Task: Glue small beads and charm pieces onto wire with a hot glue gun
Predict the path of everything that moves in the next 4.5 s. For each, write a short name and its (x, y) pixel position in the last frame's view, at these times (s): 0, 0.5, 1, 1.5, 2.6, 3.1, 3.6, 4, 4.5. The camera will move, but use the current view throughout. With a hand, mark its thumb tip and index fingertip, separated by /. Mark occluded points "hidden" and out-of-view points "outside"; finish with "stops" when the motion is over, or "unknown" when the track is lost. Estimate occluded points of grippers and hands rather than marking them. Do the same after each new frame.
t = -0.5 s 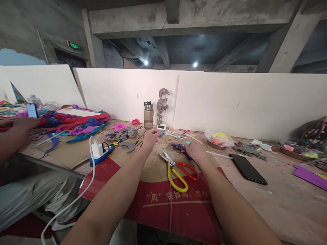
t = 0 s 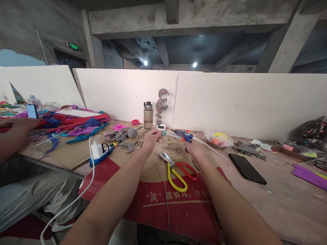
blue hot glue gun: (184, 135) (175, 131) (173, 132) (172, 133) (173, 132) (181, 131) (178, 148) stops
thin wire with teal bead: (163, 133) (160, 131) (160, 130) (160, 130) (161, 130) (160, 130) (168, 135) (172, 137) (173, 138)
left hand: (164, 132)/(163, 135) (160, 130)/(159, 132) (161, 129)/(160, 131) (161, 129)/(160, 131) (162, 129)/(160, 131) (161, 129)/(159, 132) (167, 135)/(166, 135) (170, 137)/(169, 137) (172, 138)/(171, 139)
right hand: (183, 142)/(183, 142) (174, 140)/(174, 136) (174, 141)/(175, 133) (174, 142)/(175, 136) (174, 141)/(176, 134) (178, 139)/(177, 139) (180, 141)/(183, 143) (173, 139)/(175, 139) (175, 138)/(178, 139)

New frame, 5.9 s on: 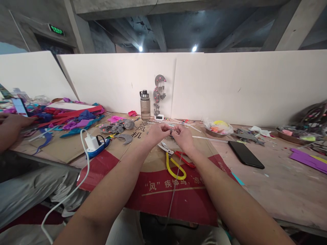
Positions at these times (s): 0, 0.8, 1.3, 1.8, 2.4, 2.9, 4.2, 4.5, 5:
blue hot glue gun: (175, 137) (175, 137) (178, 137) (175, 131) (170, 120) (169, 121) (180, 129) (176, 138) (176, 138)
thin wire with teal bead: (171, 129) (164, 125) (161, 123) (159, 122) (156, 121) (156, 122) (156, 121) (158, 120) (164, 122)
left hand: (170, 133)/(172, 131) (163, 125)/(161, 126) (161, 123)/(160, 124) (160, 121)/(157, 123) (157, 121)/(154, 122) (157, 121)/(154, 123) (156, 121)/(153, 122) (159, 120)/(157, 122) (163, 123)/(162, 123)
right hand: (173, 131)/(173, 133) (172, 131)/(173, 136) (181, 141)/(184, 142) unknown

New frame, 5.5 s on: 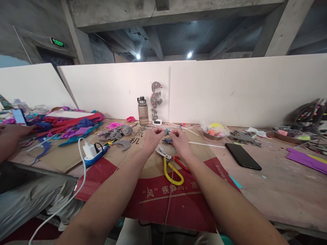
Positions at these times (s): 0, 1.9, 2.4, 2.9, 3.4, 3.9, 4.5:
thin wire with teal bead: (167, 132) (175, 136) stops
right hand: (169, 132)/(171, 134) (177, 134)/(181, 138) stops

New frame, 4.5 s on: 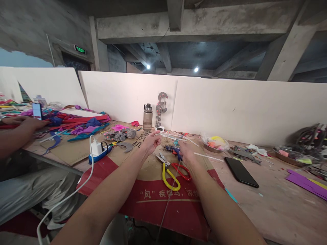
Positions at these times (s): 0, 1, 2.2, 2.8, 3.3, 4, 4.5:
thin wire with teal bead: (176, 144) (176, 143) (170, 142) stops
left hand: (163, 136)/(160, 132) (154, 128)/(164, 133) (170, 141)/(169, 144) (151, 126)/(162, 129) (144, 124)/(160, 124) (158, 131)/(160, 131) (160, 129)/(168, 137)
right hand: (178, 143)/(182, 146) (177, 141)/(179, 145) (171, 143)/(172, 145) stops

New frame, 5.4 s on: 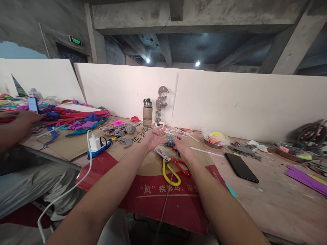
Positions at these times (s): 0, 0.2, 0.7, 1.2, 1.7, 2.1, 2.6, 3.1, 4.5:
thin wire with teal bead: (171, 138) (171, 138) (170, 138) (170, 139) (170, 139) (169, 140) (168, 140) (169, 141) (160, 128)
left hand: (160, 133)/(164, 126) (160, 133)/(164, 126) (161, 125)/(166, 129) (170, 140)/(170, 141) (169, 141)/(169, 141) (168, 141)/(169, 143) (166, 141)/(166, 142) (168, 139)/(168, 141) (160, 128)/(160, 129)

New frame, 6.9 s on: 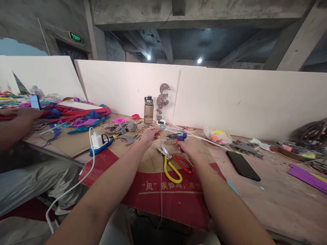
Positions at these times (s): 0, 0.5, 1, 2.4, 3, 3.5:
blue hot glue gun: (179, 137) (178, 139) (174, 142) stops
thin wire with teal bead: (162, 127) (165, 129) (168, 133) (175, 135) stops
left hand: (162, 128)/(161, 130) (165, 129)/(163, 132) (167, 133)/(166, 136) (160, 130)/(159, 122) stops
right hand: (179, 143)/(179, 145) (176, 145)/(176, 146) (181, 140)/(184, 140) (178, 136)/(177, 139) stops

